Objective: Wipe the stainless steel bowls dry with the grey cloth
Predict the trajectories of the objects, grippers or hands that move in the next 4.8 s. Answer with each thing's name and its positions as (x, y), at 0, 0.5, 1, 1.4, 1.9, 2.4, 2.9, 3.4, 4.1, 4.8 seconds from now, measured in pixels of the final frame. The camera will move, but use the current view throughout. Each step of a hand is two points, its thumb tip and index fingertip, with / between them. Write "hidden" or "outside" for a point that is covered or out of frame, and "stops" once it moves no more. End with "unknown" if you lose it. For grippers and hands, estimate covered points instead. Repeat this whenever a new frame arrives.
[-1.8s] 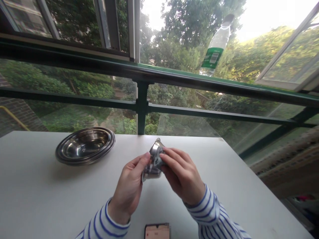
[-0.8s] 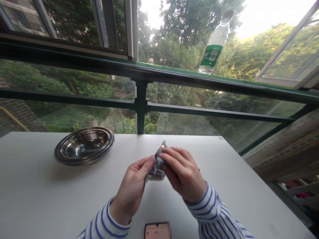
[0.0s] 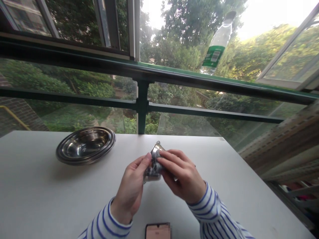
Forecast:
small stainless steel bowl: (154, 162) (155, 163) (159, 167) (157, 165) (154, 162) (155, 163) (152, 160) (152, 159) (154, 162) (153, 159)
grey cloth: (158, 167) (157, 169) (164, 160) (159, 170) (155, 170) (160, 161) (151, 170) (150, 170) (152, 171) (154, 164)
left hand: (153, 154)/(158, 153) (155, 156)/(161, 154) (158, 159)/(166, 159) (157, 158)/(164, 157) (153, 156)/(160, 153) (153, 155)/(159, 154) (149, 153)/(154, 153) (148, 153)/(152, 155) (153, 157)/(158, 157) (152, 155)/(156, 148)
right hand: (164, 171)/(156, 160) (165, 173)/(158, 162) (170, 165)/(163, 155) (167, 174)/(158, 163) (162, 177)/(153, 165) (164, 169)/(157, 156) (160, 176)/(152, 166) (158, 180)/(149, 170) (161, 176)/(152, 166) (160, 172)/(156, 154)

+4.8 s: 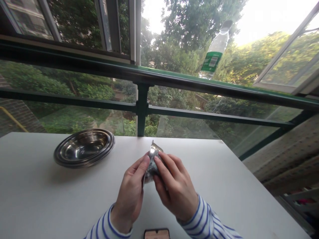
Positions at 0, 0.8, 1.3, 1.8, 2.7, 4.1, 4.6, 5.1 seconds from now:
small stainless steel bowl: (153, 162) (153, 157) (154, 157) (157, 157) (156, 168) (154, 164) (159, 169) (157, 165)
grey cloth: (153, 167) (150, 170) (147, 171) (150, 169) (160, 163) (151, 172) (165, 160) (159, 167)
left hand: (151, 158)/(155, 151) (146, 157)/(153, 151) (149, 159)/(153, 158) (151, 159)/(156, 157) (158, 162)/(164, 158) (152, 160)/(157, 156) (156, 161)/(163, 161) (156, 162)/(161, 156)
right hand: (159, 175)/(156, 157) (156, 186)/(150, 175) (155, 186)/(147, 178) (158, 181)/(149, 174) (166, 171)/(160, 159) (157, 183)/(150, 168) (168, 168)/(162, 156) (165, 172)/(157, 160)

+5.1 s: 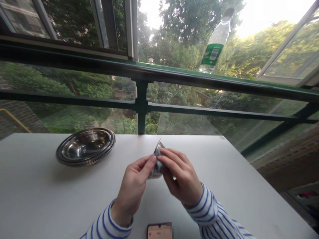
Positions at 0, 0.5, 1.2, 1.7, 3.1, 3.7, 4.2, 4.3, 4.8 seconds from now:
small stainless steel bowl: (158, 161) (161, 165) (158, 164) (160, 165) (156, 167) (156, 169) (154, 168) stops
grey cloth: (159, 164) (168, 157) (160, 164) (166, 157) (163, 159) (165, 159) (158, 164) (155, 170) (159, 166)
left hand: (156, 159)/(162, 153) (158, 161)/(165, 157) (157, 160)/(163, 157) (157, 161)/(164, 157) (154, 159)/(161, 159) (154, 159)/(161, 164) (153, 157)/(159, 160) (152, 157)/(159, 156) (153, 156)/(159, 154)
right hand: (166, 169)/(158, 157) (170, 163)/(163, 152) (167, 168)/(159, 156) (170, 164)/(163, 152) (166, 167)/(160, 155) (169, 165)/(161, 154) (165, 169)/(158, 155) (161, 179)/(153, 163) (164, 174)/(156, 160)

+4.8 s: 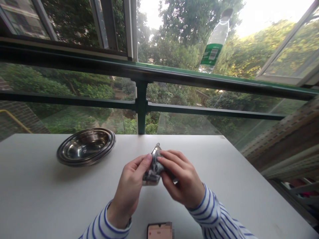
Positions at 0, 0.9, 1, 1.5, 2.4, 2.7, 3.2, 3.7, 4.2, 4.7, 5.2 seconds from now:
small stainless steel bowl: (153, 166) (157, 168) (160, 169) (160, 169) (160, 168) (156, 164) (157, 166) (157, 165) (156, 164) (159, 167) (154, 163)
grey cloth: (159, 166) (160, 169) (168, 158) (169, 158) (169, 158) (157, 170) (161, 165) (161, 163) (158, 169) (167, 157) (153, 171)
left hand: (153, 155)/(159, 154) (159, 161)/(166, 160) (159, 161)/(167, 161) (159, 162)/(167, 162) (159, 161)/(167, 161) (154, 159)/(160, 156) (158, 160)/(163, 159) (158, 159)/(163, 158) (157, 159)/(163, 159) (159, 159)/(164, 159) (154, 156)/(155, 152)
right hand: (164, 173)/(156, 159) (169, 173)/(159, 161) (171, 165)/(163, 155) (172, 162)/(164, 151) (170, 161)/(165, 150) (163, 177)/(154, 163) (166, 170)/(159, 157) (167, 169)/(159, 156) (165, 173)/(156, 161) (168, 164)/(162, 153) (160, 177)/(150, 165)

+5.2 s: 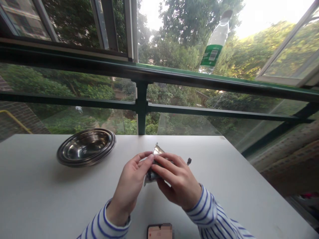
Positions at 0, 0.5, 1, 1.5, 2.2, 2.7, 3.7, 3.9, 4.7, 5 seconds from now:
small stainless steel bowl: (154, 163) (160, 168) (158, 169) (157, 169) (152, 164) (151, 161) (157, 167) (160, 169) (159, 168) (157, 166)
grey cloth: (154, 172) (166, 160) (161, 166) (160, 167) (162, 160) (150, 173) (159, 170) (171, 159) (168, 158) (159, 168)
left hand: (155, 156)/(155, 152) (160, 161)/(164, 154) (158, 161)/(162, 154) (157, 159)/(161, 153) (150, 154)/(154, 150) (150, 153)/(157, 151) (157, 160)/(165, 160) (158, 161)/(167, 163) (156, 161)/(165, 162) (156, 160)/(164, 160)
right hand: (160, 178)/(150, 166) (170, 167)/(163, 156) (166, 173)/(159, 160) (165, 173)/(157, 159) (163, 168)/(157, 155) (155, 184)/(146, 173) (166, 173)/(159, 161) (173, 163)/(166, 153) (170, 165)/(163, 154) (165, 174)/(158, 159)

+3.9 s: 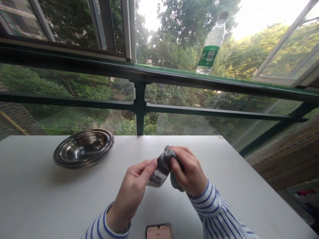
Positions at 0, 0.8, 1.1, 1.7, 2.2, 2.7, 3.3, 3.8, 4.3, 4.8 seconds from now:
small stainless steel bowl: (159, 169) (159, 168) (156, 166) (156, 167) (155, 161) (158, 161) (157, 164) (155, 165) (157, 168) (155, 167)
grey cloth: (170, 159) (167, 158) (158, 168) (161, 163) (159, 160) (163, 156) (154, 167) (154, 169) (163, 161) (153, 171)
left hand: (157, 161)/(166, 163) (156, 161)/(165, 162) (155, 160)/(163, 160) (157, 161)/(161, 156) (153, 159)/(159, 153) (153, 159)/(160, 155) (154, 160)/(161, 156) stops
right hand: (172, 163)/(165, 153) (169, 165)/(162, 154) (164, 174)/(157, 159) (165, 170)/(158, 154) (162, 169)/(158, 159) (168, 165)/(164, 155) (162, 172)/(156, 163) (162, 175)/(155, 165) (166, 169)/(159, 160) (161, 174)/(155, 165)

